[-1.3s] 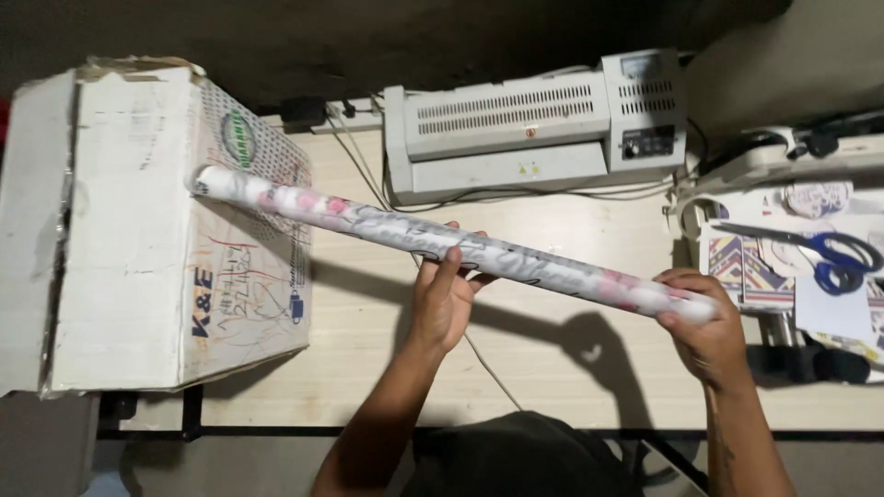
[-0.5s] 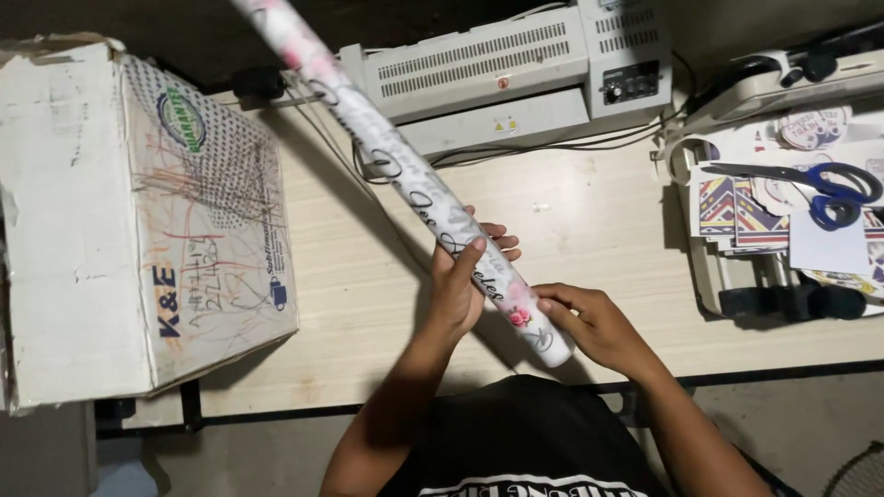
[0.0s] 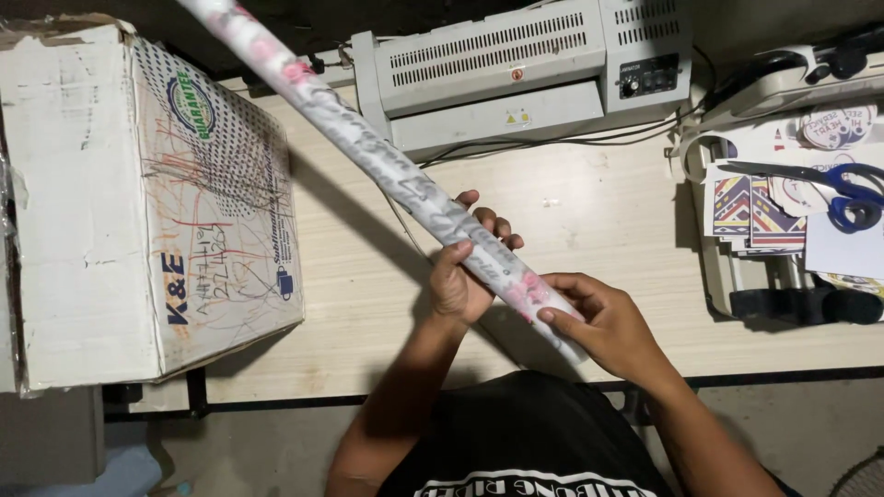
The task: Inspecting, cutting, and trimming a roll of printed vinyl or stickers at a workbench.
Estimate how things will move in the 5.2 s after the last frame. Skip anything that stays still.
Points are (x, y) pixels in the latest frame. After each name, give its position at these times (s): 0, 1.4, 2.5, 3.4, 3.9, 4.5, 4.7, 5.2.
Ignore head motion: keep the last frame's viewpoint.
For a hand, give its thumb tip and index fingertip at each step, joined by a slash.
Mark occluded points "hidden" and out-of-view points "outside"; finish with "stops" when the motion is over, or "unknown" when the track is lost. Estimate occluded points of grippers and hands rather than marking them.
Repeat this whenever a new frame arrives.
roll of floral printed vinyl: (394, 175) (338, 222) (336, 219) (333, 220) (342, 233) (349, 233) (343, 234) (335, 258)
left hand: (470, 249)/(477, 200) (497, 269)/(485, 224) (492, 266)/(477, 235) (509, 273)/(497, 254) (484, 285)/(476, 245) (474, 279)/(469, 235) (478, 271)/(468, 235) (489, 272)/(471, 240)
right hand: (544, 316)/(540, 283) (547, 295)/(563, 256) (550, 291)/(560, 262) (557, 278)/(560, 274) (570, 320)/(571, 283) (565, 315)/(580, 277) (565, 312)/(579, 274) (565, 290)/(573, 273)

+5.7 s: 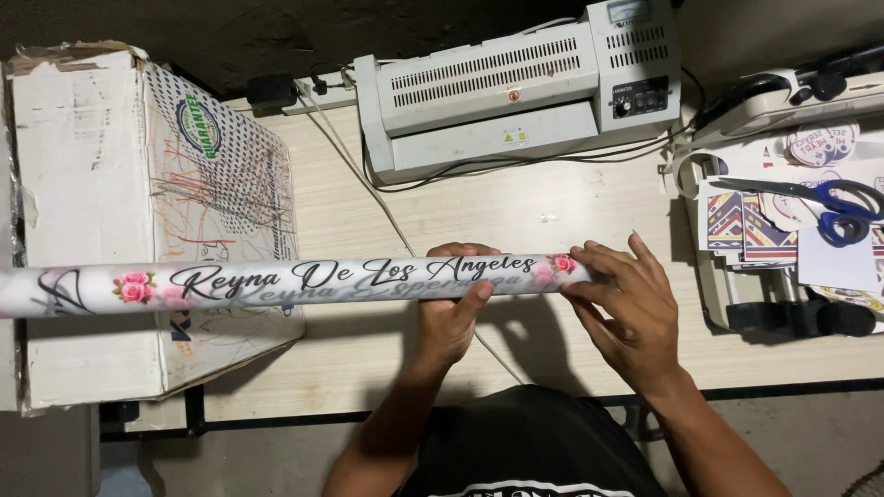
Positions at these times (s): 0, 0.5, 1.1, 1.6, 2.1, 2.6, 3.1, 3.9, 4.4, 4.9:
roll of floral printed vinyl: (331, 282) (332, 281) (334, 290) (333, 296) (334, 301) (334, 302) (333, 305) (333, 315) (331, 324) (331, 326)
left hand: (491, 284)/(472, 253) (489, 283)/(470, 253) (491, 280)/(471, 252) (494, 283)/(473, 253) (500, 285)/(479, 255) (506, 286)/(482, 256) (508, 291)/(486, 262) stops
right hand: (564, 298)/(569, 287) (562, 295)/(570, 284) (567, 355)/(584, 361) (560, 359)/(577, 366) (554, 353)/(574, 357) (546, 353)/(566, 356) (536, 344)/(558, 341) (539, 341)/(560, 343) (526, 347)/(544, 347) (532, 336)/(551, 338)

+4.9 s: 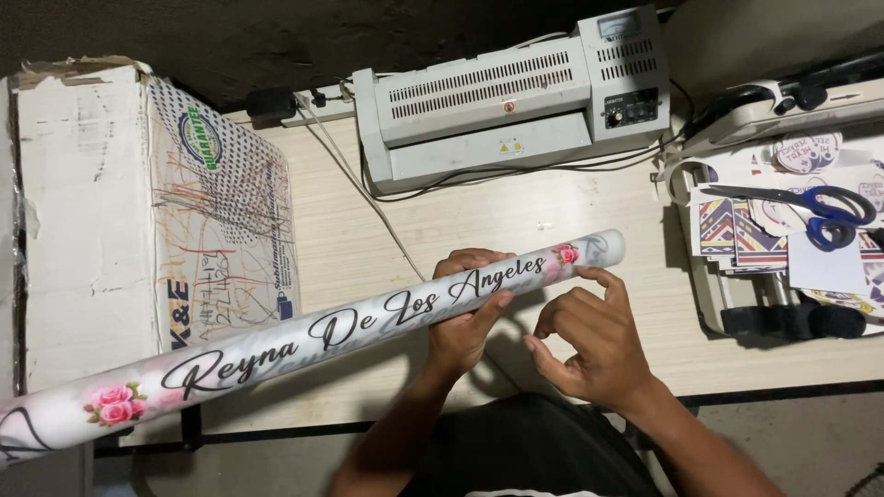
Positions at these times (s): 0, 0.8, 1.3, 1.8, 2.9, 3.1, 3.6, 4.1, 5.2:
roll of floral printed vinyl: (331, 331) (331, 335) (331, 334) (338, 245) (411, 169) (406, 168) (385, 171) (412, 219) (312, 188)
left hand: (512, 296)/(486, 265) (513, 293)/(488, 264) (514, 293)/(489, 264) (500, 279)/(484, 255) (487, 244)/(493, 218) (485, 246)/(492, 214) (477, 242)/(479, 210) (426, 234)/(418, 199) (457, 250)/(431, 206)
right hand: (530, 337)/(549, 338) (528, 334)/(547, 335) (527, 335)/(543, 337) (542, 312)/(556, 244) (527, 332)/(534, 282) (528, 332)/(538, 270) (547, 331)/(547, 273) (583, 314)/(584, 281) (535, 312)/(541, 273)

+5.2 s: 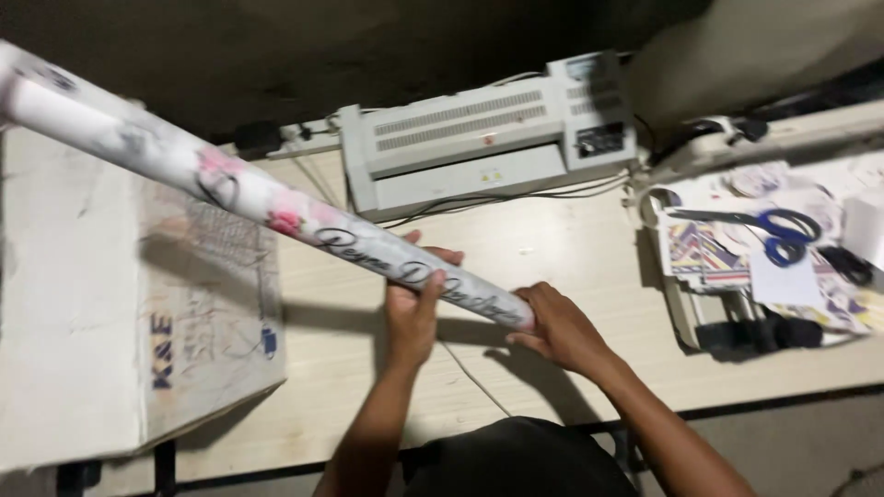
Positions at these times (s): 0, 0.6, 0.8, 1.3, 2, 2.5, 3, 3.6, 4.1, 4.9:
roll of floral printed vinyl: (304, 218) (395, 195) (390, 199) (315, 191) (227, 210) (224, 207) (229, 200) (238, 199) (275, 201) (338, 203)
blue-handled scissors: (753, 222) (756, 228) (754, 236) (650, 312) (535, 335) (528, 336) (514, 340) (504, 336) (507, 342) (509, 366)
left hand: (444, 272)/(419, 232) (437, 252)/(416, 223) (434, 237)/(413, 214) (343, 189)/(327, 180) (248, 219)/(225, 173) (250, 225)/(231, 170) (259, 229)/(249, 167) (268, 232)/(262, 168) (277, 218)/(278, 159) (324, 192)/(335, 151)
right hand: (520, 333)/(523, 295) (778, 254)/(781, 227) (787, 264)/(788, 239) (647, 322)/(647, 286) (570, 393)/(576, 343) (561, 393)/(561, 348) (551, 404)/(539, 356) (536, 402)/(529, 355) (546, 407)/(539, 346) (564, 405)/(548, 347)

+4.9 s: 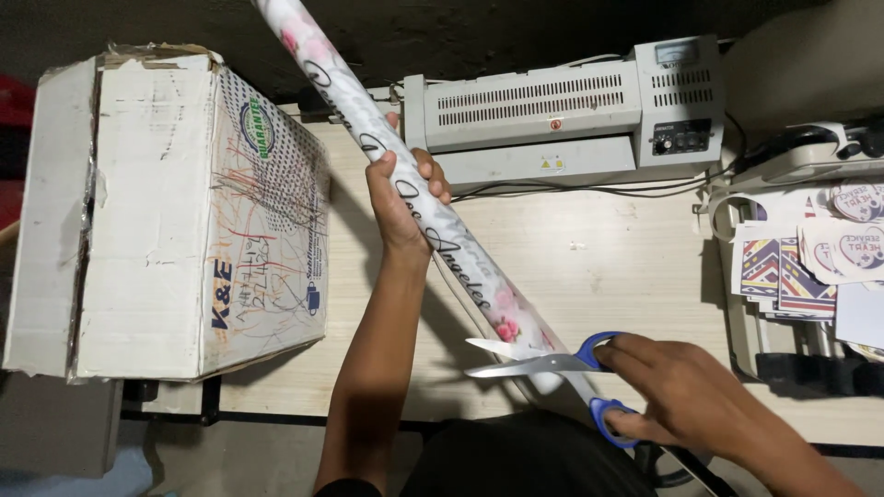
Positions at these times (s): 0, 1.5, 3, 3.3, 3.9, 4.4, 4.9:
roll of floral printed vinyl: (398, 168) (316, 175) (302, 174) (339, 176) (317, 171) (351, 213) (333, 195)
blue-handled scissors: (564, 364) (619, 288) stops
left hand: (386, 156)/(400, 114) (364, 186)/(324, 171) (404, 179)/(403, 182) (427, 195)/(406, 180) (438, 205)/(406, 191) (508, 246)/(465, 218) (524, 255)/(479, 210)
right hand: (608, 408)/(598, 345) (624, 313)/(637, 288) (573, 324)/(583, 309) (590, 310)/(571, 316) (528, 288)/(548, 275) (543, 276)/(551, 274) (555, 277)/(556, 274)

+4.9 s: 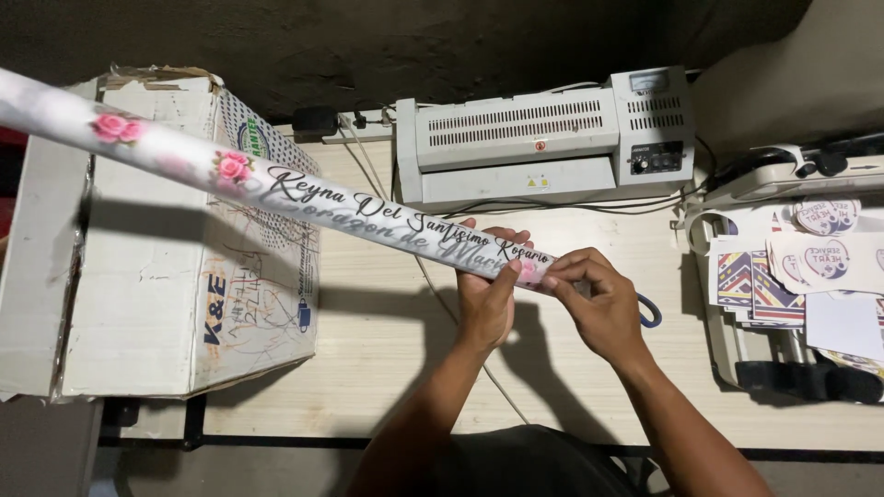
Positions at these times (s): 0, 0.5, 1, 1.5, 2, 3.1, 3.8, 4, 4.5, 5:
roll of floral printed vinyl: (331, 206) (328, 193) (359, 182) (338, 206) (372, 185) (415, 157) (423, 161) (424, 161) (427, 162) (432, 164)
small strip of clear tape: hidden hidden (575, 268) (563, 287) (576, 265) hidden hidden hidden hidden hidden
left hand: (517, 263)/(472, 220) (527, 273)/(492, 224) (536, 294)/(517, 237) (503, 324)/(517, 289) (485, 342)/(497, 306) (482, 321)/(502, 287) stops
right hand: (547, 284)/(548, 281) (579, 261)/(578, 263) (595, 251)/(593, 250) (580, 262)/(571, 257) (612, 258)/(600, 251) (627, 286)/(605, 293) (618, 284)/(604, 289) (612, 298)/(614, 306) (657, 302)/(654, 296) (654, 310)/(655, 308)

